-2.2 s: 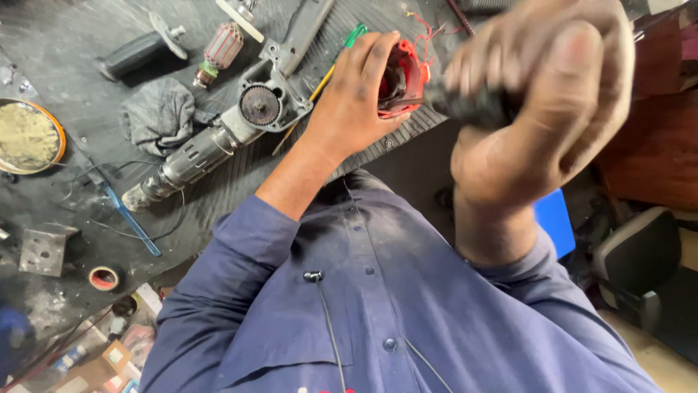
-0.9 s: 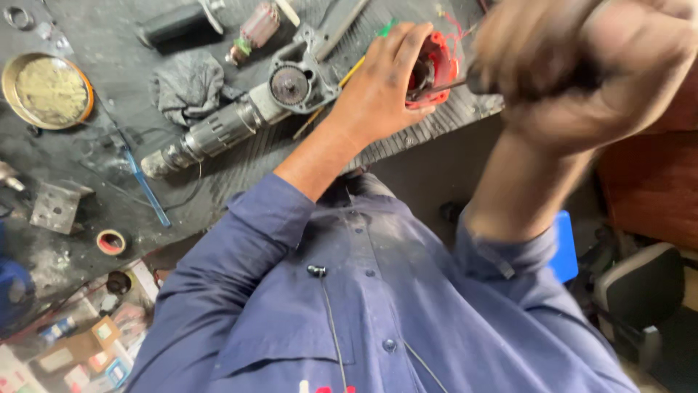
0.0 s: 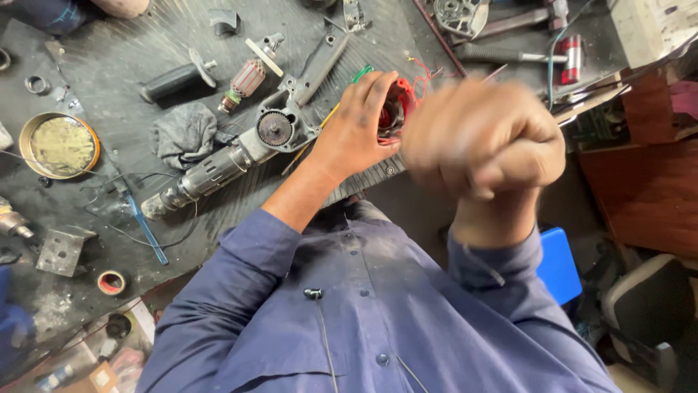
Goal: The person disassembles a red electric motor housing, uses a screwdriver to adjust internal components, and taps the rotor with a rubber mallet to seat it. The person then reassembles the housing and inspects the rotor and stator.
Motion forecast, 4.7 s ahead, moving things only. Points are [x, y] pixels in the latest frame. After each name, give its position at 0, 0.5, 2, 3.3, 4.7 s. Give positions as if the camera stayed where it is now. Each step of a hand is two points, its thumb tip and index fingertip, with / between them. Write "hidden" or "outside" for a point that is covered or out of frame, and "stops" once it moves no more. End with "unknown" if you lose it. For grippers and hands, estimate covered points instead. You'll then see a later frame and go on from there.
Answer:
red motor housing: [393, 111] hidden [395, 108] [389, 119] [369, 110]
left hand: [400, 145]/[392, 75] [405, 140]/[390, 70] [401, 139]/[389, 68] [396, 138]/[391, 77] [382, 166]/[380, 152]
right hand: [487, 128]/[477, 153] [435, 104]/[444, 145] [510, 67]/[460, 92] [463, 132]/[454, 121] [417, 160]/[405, 130]

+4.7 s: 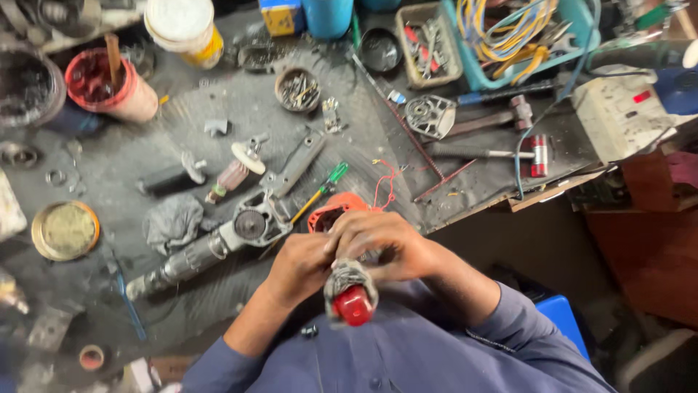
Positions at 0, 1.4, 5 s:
red motor housing: [336, 214] [350, 226] [332, 225]
long screwdriver with wrapped handle: [351, 286] [414, 123] [404, 153]
left hand: [346, 267]/[344, 254] [339, 246]/[341, 245] unknown
right hand: [352, 294]/[342, 266] [423, 179]/[414, 171] [538, 302]/[567, 231]

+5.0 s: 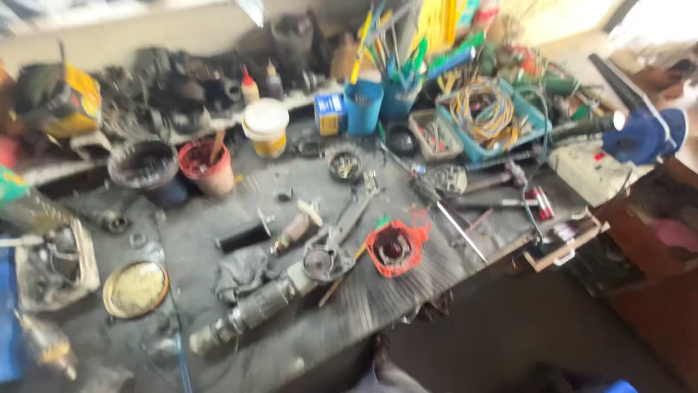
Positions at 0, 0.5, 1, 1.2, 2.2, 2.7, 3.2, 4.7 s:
red motor housing: [395, 248] [395, 248] [395, 248] [395, 248] [489, 193] [439, 228] [532, 178] [453, 232]
right hand: [596, 137]/[593, 105] [602, 288]/[601, 243] [465, 309]/[441, 307] [434, 281]/[407, 288] [460, 239]/[492, 190] [417, 262]/[444, 215] [484, 226]/[513, 168] [435, 284]/[436, 270]

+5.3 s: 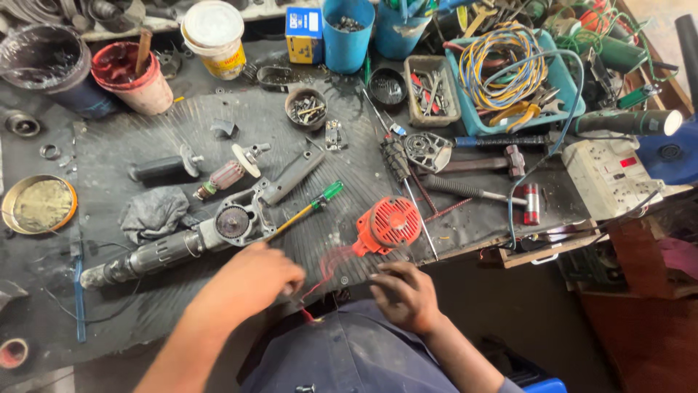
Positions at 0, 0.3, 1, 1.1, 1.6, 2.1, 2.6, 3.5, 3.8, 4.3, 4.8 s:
red motor housing: [389, 225] [389, 225] [389, 225] [389, 225] [389, 225] [389, 225] [389, 225] [341, 245] [333, 254] [327, 269] [337, 254]
red-headed mallet: [493, 196] [493, 196] [493, 196] [493, 196] [502, 198] [553, 172] [378, 198] [276, 253] [286, 242] [211, 318] [202, 304]
left hand: [289, 289]/[289, 289] [274, 185]/[274, 181] [284, 217]/[297, 215] [257, 172]/[271, 172] [326, 109]/[336, 86] [339, 188]/[348, 174] [372, 254]/[368, 166] [308, 249]/[320, 222] [302, 257]/[309, 228] [219, 333]/[214, 328] [207, 338]/[215, 340]
right hand: [374, 287]/[376, 277] [391, 278]/[400, 266] [386, 263]/[429, 212] [401, 255]/[428, 218] [445, 197]/[451, 172] [607, 138]/[634, 129] [505, 229]/[534, 178] [336, 265]/[374, 212] [341, 278]/[332, 250] [343, 294]/[331, 279] [349, 269]/[351, 273]

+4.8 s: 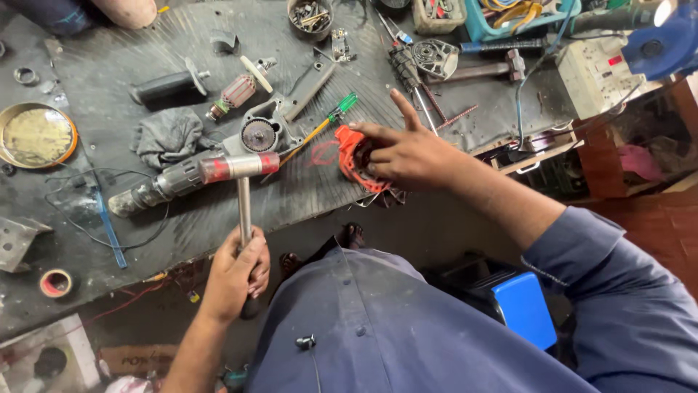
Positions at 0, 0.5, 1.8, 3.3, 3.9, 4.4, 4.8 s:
red motor housing: [363, 158] [375, 159] [394, 139] [393, 160] [399, 144] [403, 140] [378, 160]
red-headed mallet: [244, 213] [310, 220] [313, 283] [338, 225] [370, 251] [313, 196] [315, 207]
left hand: [258, 240]/[263, 243] [311, 246]/[306, 236] [324, 278]/[323, 268] [333, 265]/[332, 261] [361, 285]/[341, 277] [310, 224]/[312, 245] [311, 233]/[312, 256]
right hand: [380, 168]/[381, 172] [393, 184]/[383, 175] [403, 165]/[400, 154] [408, 170]/[405, 169] [415, 154]/[418, 153] [396, 165]/[402, 148] [393, 188]/[381, 167]

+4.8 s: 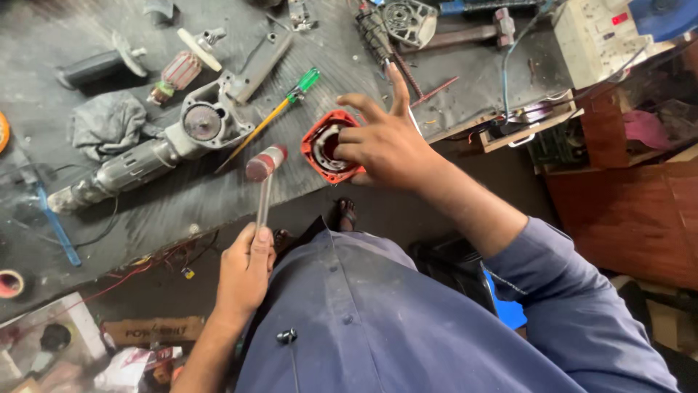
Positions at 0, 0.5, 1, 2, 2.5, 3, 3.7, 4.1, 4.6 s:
red motor housing: [334, 146] [326, 148] [342, 140] [347, 139] [344, 141] [353, 141] [363, 132] stops
red-headed mallet: [263, 202] [263, 311] [254, 227] [280, 204] [268, 352] [293, 198] [272, 202] [271, 291] [314, 210]
left hand: [265, 228]/[269, 250] [266, 281]/[262, 284] [269, 232]/[272, 234] [278, 232]/[277, 246] [293, 277]/[292, 269] [289, 237]/[287, 231] [275, 228]/[283, 246] [297, 256]/[300, 245] [308, 251]/[307, 251]
right hand: [355, 175]/[340, 154] [348, 178]/[345, 162] [352, 162]/[352, 156] [334, 172]/[353, 144] [362, 161]/[363, 155] [368, 168]/[364, 163] [364, 167]/[374, 141] [366, 163]/[372, 152] [376, 159]/[380, 155]

